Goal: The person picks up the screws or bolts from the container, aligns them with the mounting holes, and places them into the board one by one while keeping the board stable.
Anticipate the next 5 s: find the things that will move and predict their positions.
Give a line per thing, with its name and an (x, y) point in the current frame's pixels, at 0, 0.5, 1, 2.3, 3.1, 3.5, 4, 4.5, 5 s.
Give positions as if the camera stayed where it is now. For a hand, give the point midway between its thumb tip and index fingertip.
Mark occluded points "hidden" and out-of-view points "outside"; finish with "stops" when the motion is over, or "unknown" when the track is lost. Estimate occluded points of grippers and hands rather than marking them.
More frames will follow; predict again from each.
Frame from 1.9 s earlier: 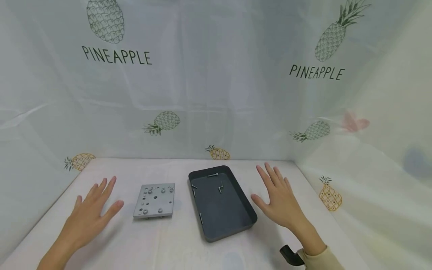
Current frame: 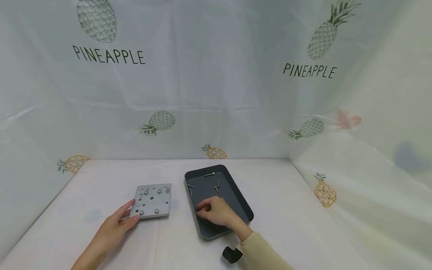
thin silver screw: hidden (198, 219) (199, 221) (201, 220) (198, 206) (180, 199) (169, 201) (168, 203) (167, 205)
right hand: (197, 216) (197, 220) (198, 221) (203, 222) (196, 205) (178, 200) (167, 201) (165, 204) (166, 207)

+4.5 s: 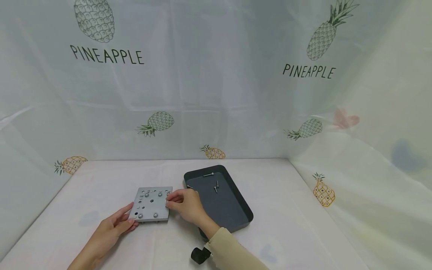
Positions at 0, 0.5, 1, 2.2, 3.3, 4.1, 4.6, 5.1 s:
short silver bolt: (217, 184) (217, 184) hidden (217, 187) (212, 187) (176, 186) (157, 194) (152, 200)
short silver bolt: (215, 189) (215, 189) (215, 189) (215, 189) (216, 192) (222, 195) stops
right hand: (164, 206) (165, 208) (197, 184) (218, 189) (212, 188) (176, 187) (156, 193) (149, 199)

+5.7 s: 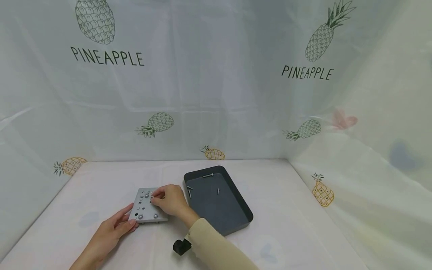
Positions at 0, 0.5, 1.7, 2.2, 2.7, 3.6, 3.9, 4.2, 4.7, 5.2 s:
long silver bolt: (208, 175) (208, 175) (208, 175) (208, 176) (208, 177) (207, 179) (208, 180) (203, 177) (184, 180) (166, 185)
right hand: (149, 201) (151, 201) (209, 174) (211, 175) (212, 179) (211, 181) (210, 178) (204, 174) (185, 175) (165, 183)

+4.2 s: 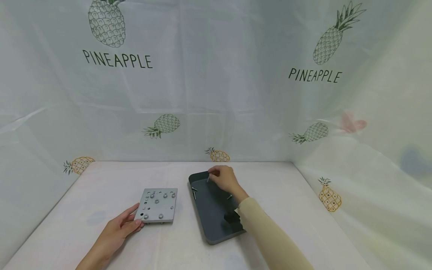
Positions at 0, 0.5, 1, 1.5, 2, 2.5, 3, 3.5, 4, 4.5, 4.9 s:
long silver bolt: (208, 178) (190, 181) (172, 186) (171, 190) stops
right hand: (210, 175) (190, 177) (171, 183) (169, 187) (169, 190) (168, 192) (183, 181) (195, 181) (195, 190) (195, 195) (196, 196)

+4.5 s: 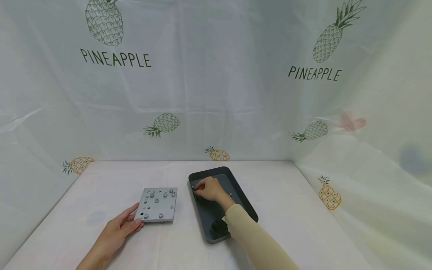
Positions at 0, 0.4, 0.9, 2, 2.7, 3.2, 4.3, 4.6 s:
silver screw: (194, 194) (195, 194) (196, 193) (196, 193) (175, 189) (156, 195) (148, 206) (148, 206)
right hand: (195, 194) (196, 196) (197, 197) (196, 194) (173, 187) (154, 196) (145, 207) (145, 208)

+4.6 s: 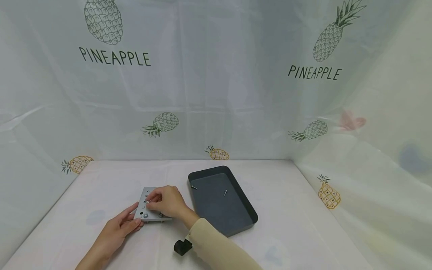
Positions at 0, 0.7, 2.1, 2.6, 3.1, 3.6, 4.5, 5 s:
short silver screw: (194, 187) (194, 187) (193, 186) (195, 185) (195, 180) (186, 181) (163, 187) (160, 190)
right hand: (144, 207) (151, 201) (192, 186) (194, 188) (195, 180) (184, 178) (161, 186) (157, 190)

